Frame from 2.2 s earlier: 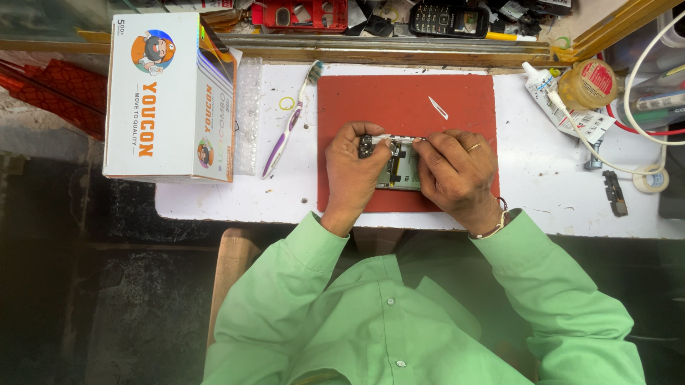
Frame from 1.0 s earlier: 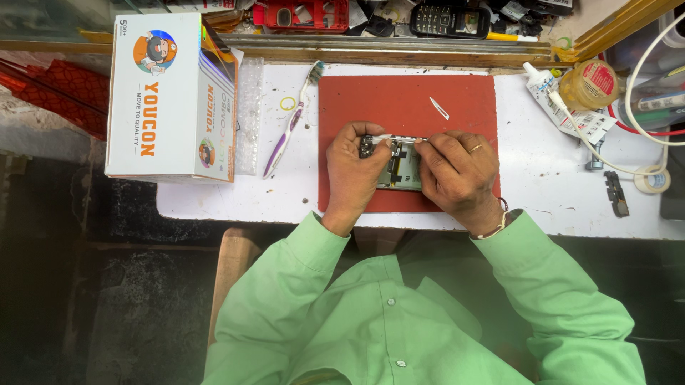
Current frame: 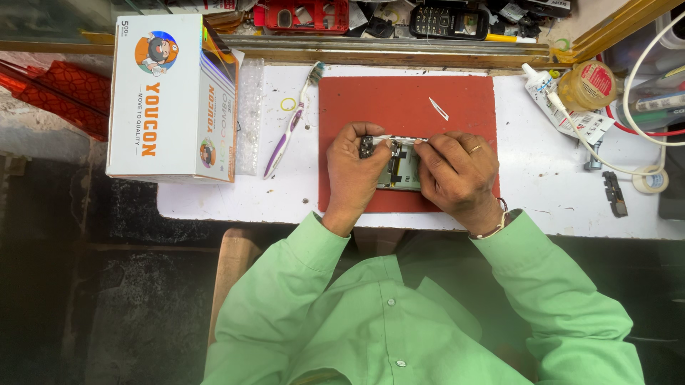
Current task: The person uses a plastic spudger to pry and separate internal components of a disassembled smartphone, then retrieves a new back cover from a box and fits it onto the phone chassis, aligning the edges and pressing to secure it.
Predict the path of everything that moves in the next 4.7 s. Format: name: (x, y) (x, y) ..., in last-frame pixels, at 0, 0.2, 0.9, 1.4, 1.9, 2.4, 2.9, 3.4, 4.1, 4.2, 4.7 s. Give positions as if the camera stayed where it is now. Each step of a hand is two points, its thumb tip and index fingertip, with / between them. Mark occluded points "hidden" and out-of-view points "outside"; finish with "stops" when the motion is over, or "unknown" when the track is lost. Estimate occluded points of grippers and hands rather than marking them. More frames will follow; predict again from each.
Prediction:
metal tweezers: (414, 141) (414, 141) (414, 141) (413, 141) (414, 140) (414, 140) (413, 139) (458, 139) (440, 129) (439, 125) (432, 123)
right hand: (426, 150)/(419, 142) (426, 149)/(419, 142) (424, 147)/(419, 142) (425, 149)/(418, 142) (425, 147)/(420, 141) (425, 149)/(418, 141) (424, 147)/(419, 142) (435, 139)/(439, 125) (417, 139)/(423, 134) (414, 138)/(421, 132) (407, 137)/(422, 135)

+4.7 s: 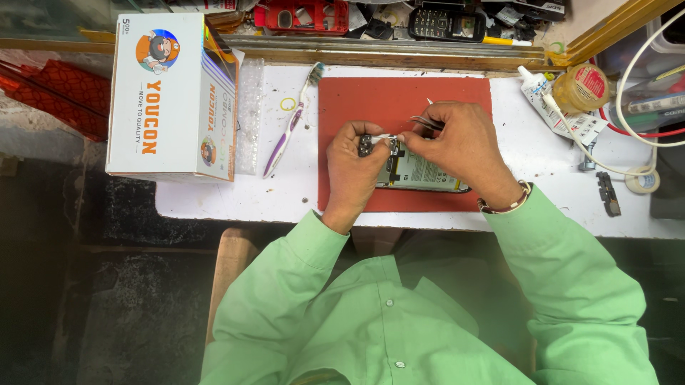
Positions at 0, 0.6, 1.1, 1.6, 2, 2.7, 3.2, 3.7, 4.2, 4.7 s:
metal tweezers: (429, 124) (423, 124) (417, 124) (415, 123) (431, 119) (414, 137) (407, 134) (404, 133) (404, 133) (420, 115)
left hand: (387, 140)/(380, 131) (387, 140)/(376, 131) (388, 139)/(374, 130) (385, 139)/(372, 128) (381, 139)/(371, 126) (385, 140)/(367, 126) (377, 138)/(363, 121) (375, 138)/(365, 119) stops
right hand: (404, 138)/(419, 137) (402, 138)/(413, 133) (400, 139)/(403, 132) (398, 137)/(402, 132) (427, 123)/(421, 99) (427, 142)/(420, 134) (420, 140)/(414, 132) (415, 139)/(409, 134) (418, 138)/(411, 131) (402, 134)/(405, 128)

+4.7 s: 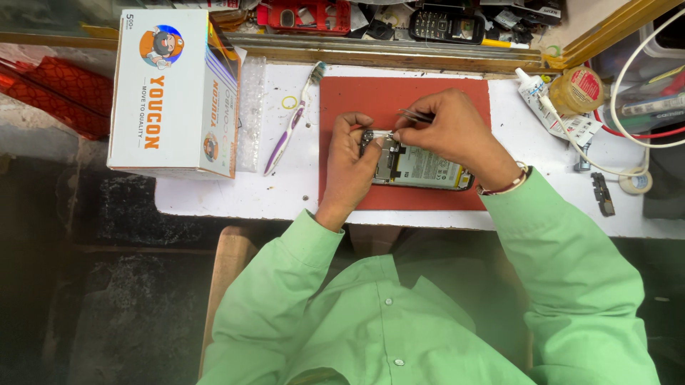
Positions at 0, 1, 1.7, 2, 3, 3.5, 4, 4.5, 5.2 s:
disassembled smartphone chassis: (416, 161) (420, 161) (419, 160) (420, 159) (434, 152) (400, 149) (399, 156) stops
white YOUCON cardboard box: (173, 92) (173, 92) (173, 92) (173, 92) (173, 92) (173, 92) (173, 92) (171, 81) (542, 168)
metal tweezers: (418, 117) (422, 116) (422, 114) (433, 115) (490, 158) (438, 194) (534, 127) (538, 126) hidden
left hand: (380, 139)/(369, 119) (386, 140)/(374, 118) (385, 138)/(372, 116) (382, 137)/(370, 115) (379, 152)/(387, 135) (348, 160)/(353, 154) (295, 155)/(229, 140) (219, 141)/(131, 138) (523, 260)/(497, 189)
right hand: (400, 135)/(403, 129) (406, 135)/(406, 134) (402, 133)/(402, 132) (412, 131)/(409, 125) (463, 160)/(468, 149) (428, 169)/(430, 162) (512, 128)/(522, 109) (531, 122)/(546, 101) (576, 198)/(571, 149)

